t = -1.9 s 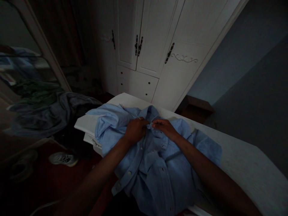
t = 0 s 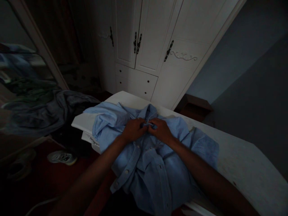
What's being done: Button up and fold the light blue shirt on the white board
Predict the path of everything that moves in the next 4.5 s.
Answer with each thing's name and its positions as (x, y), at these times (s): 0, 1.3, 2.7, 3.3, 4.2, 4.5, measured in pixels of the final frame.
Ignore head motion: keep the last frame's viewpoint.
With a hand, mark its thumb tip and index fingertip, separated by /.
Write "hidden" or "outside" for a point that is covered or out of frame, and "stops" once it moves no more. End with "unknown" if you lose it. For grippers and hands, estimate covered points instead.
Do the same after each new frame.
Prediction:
left hand: (146, 126)/(146, 127) (145, 126)/(149, 125) (148, 128)/(146, 124) (144, 126)/(149, 125) (144, 121)/(142, 120) (132, 112)/(130, 111)
right hand: (149, 126)/(146, 125) (149, 125)/(146, 122) (149, 126)/(146, 125) (149, 126)/(147, 126) (164, 115)/(162, 117) (178, 110)/(178, 110)

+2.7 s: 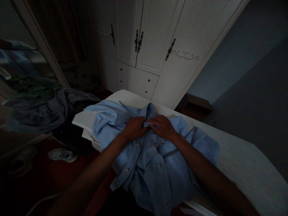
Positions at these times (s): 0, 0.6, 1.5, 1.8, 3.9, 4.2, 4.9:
light blue button-up shirt: (154, 152) (154, 153) (153, 153) (152, 152) hidden hidden (129, 121)
left hand: (148, 127)/(147, 123) (145, 125)/(149, 123) (144, 119)/(143, 118) (133, 110)/(130, 109) unknown
right hand: (149, 125)/(147, 124) (149, 125)/(148, 125) (165, 114)/(163, 116) (179, 109)/(179, 109) (186, 111)/(181, 110) (176, 126)/(171, 124) (166, 130)/(161, 127)

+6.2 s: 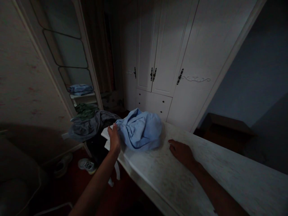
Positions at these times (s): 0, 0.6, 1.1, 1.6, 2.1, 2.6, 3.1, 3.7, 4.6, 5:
left hand: (116, 125)/(117, 123) (123, 120)/(121, 118) (140, 136)/(144, 135) (174, 166)/(175, 170) (172, 166)/(171, 173) (173, 168)/(173, 168) (173, 167)/(174, 171) (173, 172)/(174, 174) (172, 170)/(173, 175) (170, 168)/(175, 174)
right hand: (171, 145)/(168, 142) (171, 145)/(168, 141) (170, 138)/(168, 142) (214, 188)/(212, 200) (238, 212)/(221, 211) (240, 214)/outside unknown

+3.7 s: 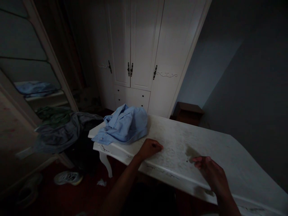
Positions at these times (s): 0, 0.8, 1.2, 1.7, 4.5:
right hand: (206, 157)/(195, 160) (199, 157)/(194, 161) (200, 156)/(197, 160) (202, 154)/(198, 159) unknown

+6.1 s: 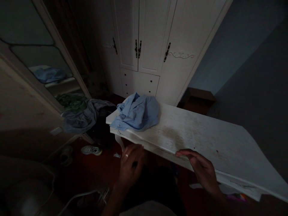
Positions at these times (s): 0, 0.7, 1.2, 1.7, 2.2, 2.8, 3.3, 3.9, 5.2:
light blue button-up shirt: (137, 112) (138, 112) (156, 117) (178, 101) (220, 110) (174, 125) (174, 137) (176, 138) (171, 133)
right hand: (190, 158)/(180, 155) (189, 161)/(184, 162) (177, 142)/(177, 130) (187, 118)/(187, 114) outside (257, 83)/(252, 85) (221, 130)/(223, 125) (203, 103)/(200, 100) (254, 101)/(249, 105)

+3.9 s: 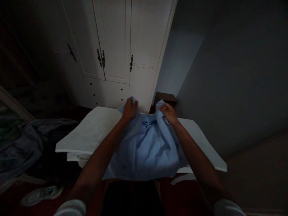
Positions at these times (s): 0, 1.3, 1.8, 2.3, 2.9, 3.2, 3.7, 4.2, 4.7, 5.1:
light blue button-up shirt: (146, 146) (143, 141) (143, 142) (142, 142) (144, 145) (143, 142) (143, 141) (140, 145) stops
right hand: (161, 109)/(160, 106) (192, 103)/(191, 107) (174, 121)/(175, 119) (185, 148)/(183, 143) (163, 146)/(165, 148) (163, 147)/(163, 148) (153, 147)/(151, 139) (148, 153)/(148, 151) (159, 151)/(163, 156) (150, 161)/(150, 163)

